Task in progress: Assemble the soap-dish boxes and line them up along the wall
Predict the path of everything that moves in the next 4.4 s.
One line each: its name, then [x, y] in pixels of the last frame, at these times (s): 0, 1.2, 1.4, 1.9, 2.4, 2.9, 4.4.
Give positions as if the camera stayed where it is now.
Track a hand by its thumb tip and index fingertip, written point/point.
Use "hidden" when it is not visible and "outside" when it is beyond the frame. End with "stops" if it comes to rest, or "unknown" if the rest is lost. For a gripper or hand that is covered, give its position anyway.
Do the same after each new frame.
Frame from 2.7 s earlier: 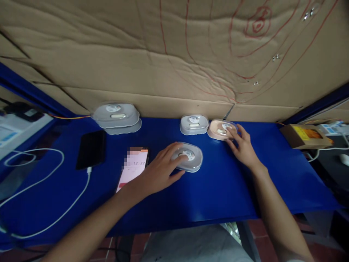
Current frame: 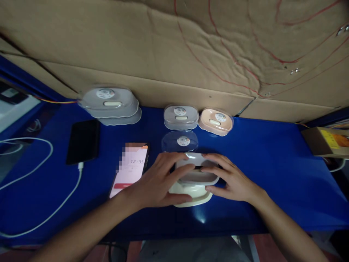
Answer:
grey slotted soap-dish shell: [195, 170] [200, 167] [198, 168] [195, 170] [199, 170] [194, 167] [169, 139]
clear lid with sticker: [179, 141] [179, 141] [179, 141] [179, 141] [179, 141] [179, 141] [188, 167]
cream soap-dish base: [191, 194] [195, 218] [186, 170] [169, 141] [179, 161] [190, 165] [170, 139]
left hand: [190, 194]/[195, 165] [188, 225]/[189, 201] [182, 171]/[180, 159] [149, 132]/[163, 125] [166, 145]/[192, 149] [181, 173]/[193, 155] [155, 135]/[161, 129]
right hand: [207, 188]/[201, 172] [209, 183]/[204, 167] [210, 177]/[207, 161] [201, 189]/[196, 176] [209, 185]/[200, 177] [205, 181]/[196, 172] [200, 180]/[189, 169]

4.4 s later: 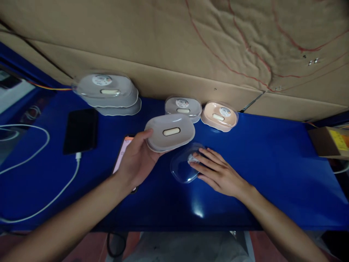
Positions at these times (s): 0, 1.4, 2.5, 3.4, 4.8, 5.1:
grey slotted soap-dish shell: [170, 132] [195, 163] [216, 153] [245, 124] [217, 118] [217, 118]
clear lid with sticker: [189, 162] [202, 166] [217, 150] [246, 122] [217, 114] [217, 114]
cream soap-dish base: [171, 132] [196, 162] [216, 152] [244, 126] [216, 118] [216, 118]
grey slotted soap-dish shell: [183, 110] [183, 110] [183, 110] [177, 111] [198, 169] [197, 170]
clear lid with sticker: [183, 107] [183, 107] [183, 107] [177, 107] [198, 165] [202, 164]
cream soap-dish base: [183, 111] [183, 111] [183, 111] [177, 111] [198, 168] [197, 169]
right hand: [200, 175]/[189, 164] [196, 186]/[208, 156] [221, 165]/[219, 142] [246, 135]/[251, 119] [205, 187]/[202, 154] [206, 183]/[205, 153]

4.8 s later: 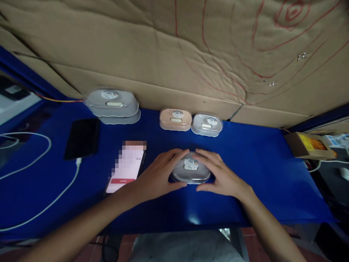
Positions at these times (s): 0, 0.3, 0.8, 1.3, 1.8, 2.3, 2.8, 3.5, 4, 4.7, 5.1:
grey slotted soap-dish shell: [191, 170] [190, 171] [188, 183] [189, 173] [197, 165] [193, 168] [189, 171] [194, 166] [191, 164] [188, 166] [189, 174]
clear lid with sticker: [191, 166] [193, 163] [191, 147] [189, 139] stops
cream soap-dish base: [191, 170] [190, 170] [188, 182] [186, 188] [185, 195] [180, 182] [157, 130] [177, 151] [186, 162] [187, 155] [188, 163]
left hand: [184, 183]/[189, 152] [180, 186]/[186, 148] [177, 201]/[193, 162] [187, 195]/[188, 153] [173, 204]/[191, 164] [164, 180]/[176, 167] [148, 133]/[151, 120] [171, 154]/[191, 156] [176, 172]/[186, 150] [177, 189]/[183, 155] [179, 192]/[186, 161]
right hand: [197, 185]/[194, 156] [198, 182]/[197, 155] [200, 161]/[197, 145] [192, 194]/[189, 176] [201, 181]/[202, 169] [194, 191]/[192, 174] [192, 189]/[186, 173] [200, 180]/[191, 174] [200, 178]/[187, 174] [200, 179]/[189, 179] [203, 174]/[202, 152]

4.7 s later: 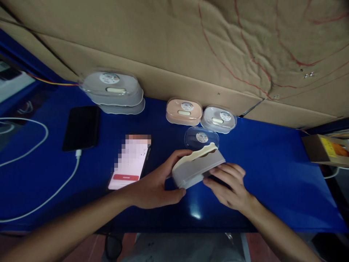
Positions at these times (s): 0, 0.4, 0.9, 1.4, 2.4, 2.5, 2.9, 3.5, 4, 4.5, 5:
grey slotted soap-dish shell: [199, 168] [200, 176] [201, 177] [170, 136] [194, 165] [195, 165] [196, 165] [196, 167] [200, 160] [259, 135] [251, 131]
clear lid with sticker: [201, 138] [201, 138] [201, 138] [206, 147] [200, 165] [200, 166] [199, 168] [198, 163] [200, 161] [260, 133] [253, 128]
cream soap-dish base: [197, 154] [198, 163] [201, 176] [171, 135] [196, 164] [197, 165] [197, 164] [197, 167] [200, 158] [259, 135] [251, 132]
left hand: [185, 193]/[194, 155] [188, 197]/[196, 162] [192, 197]/[200, 166] [142, 121]/[155, 120] [182, 149]/[194, 151] [183, 151]/[195, 152] [183, 153]/[196, 154] [182, 149]/[191, 160] [191, 171]/[189, 152] [188, 159]/[190, 152] [184, 132]/[188, 114]
right hand: [210, 182]/[199, 182] [213, 177]/[215, 153] [218, 176]/[213, 157] [202, 174]/[201, 155] [204, 190]/[208, 159] [202, 191]/[206, 160] [201, 189]/[205, 164] [201, 189]/[205, 163] [210, 175]/[220, 144] [282, 132]/[281, 131] [262, 131]/[268, 129]

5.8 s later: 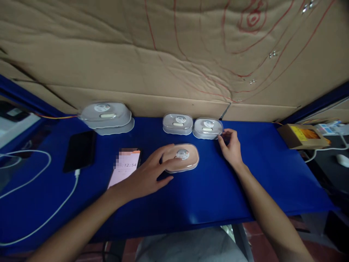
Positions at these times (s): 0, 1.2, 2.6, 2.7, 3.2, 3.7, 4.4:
grey slotted soap-dish shell: [208, 130] [193, 126] stops
clear lid with sticker: [208, 127] [194, 123] stops
cream soap-dish base: [207, 130] [193, 126] stops
peach slotted soap-dish shell: [181, 159] [179, 172] [185, 165] [183, 165] [179, 181] [178, 169] [160, 153]
clear lid with sticker: [181, 155] [189, 153] [183, 140] stops
cream soap-dish base: [181, 159] [179, 172] [169, 202] [169, 201] [160, 145] [177, 151] [161, 153]
left hand: [171, 175]/[182, 163] [173, 192]/[177, 154] [158, 200]/[162, 191] [159, 202]/[163, 196] [147, 139]/[151, 134] [162, 153]/[174, 153] [147, 141]/[153, 141]
right hand: [219, 136]/[223, 129] [196, 172]/[194, 149] [190, 183]/[189, 170] [189, 185]/[188, 170] [187, 199]/[182, 187] [190, 181]/[183, 171] [190, 169]/[192, 147]

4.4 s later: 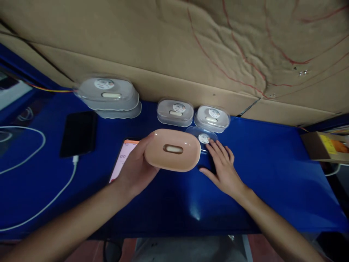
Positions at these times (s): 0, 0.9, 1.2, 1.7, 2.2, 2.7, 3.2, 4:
peach slotted soap-dish shell: [172, 150] [179, 151] [166, 139] [185, 160] [188, 164] [188, 165] [188, 164] [188, 166]
clear lid with sticker: [203, 139] [207, 143] [205, 155] [207, 154] [191, 166] [192, 166] [190, 166] [189, 168]
cream soap-dish base: [173, 149] [179, 150] [167, 139] [185, 159] [189, 164] [189, 165] [189, 163] [189, 166]
left hand: [158, 133]/[164, 133] [159, 136]/[169, 137] [143, 128]/[150, 128] [170, 141]/[182, 145] [174, 147]/[187, 148] [175, 146]/[191, 149] [174, 147]/[187, 148] [183, 161]/[186, 150]
right hand: [201, 169]/[207, 145] [211, 168]/[212, 146] [202, 169]/[205, 151] [213, 177]/[214, 152] [201, 188]/[200, 168] [201, 189]/[200, 169] [201, 187]/[199, 167] [201, 188]/[198, 170]

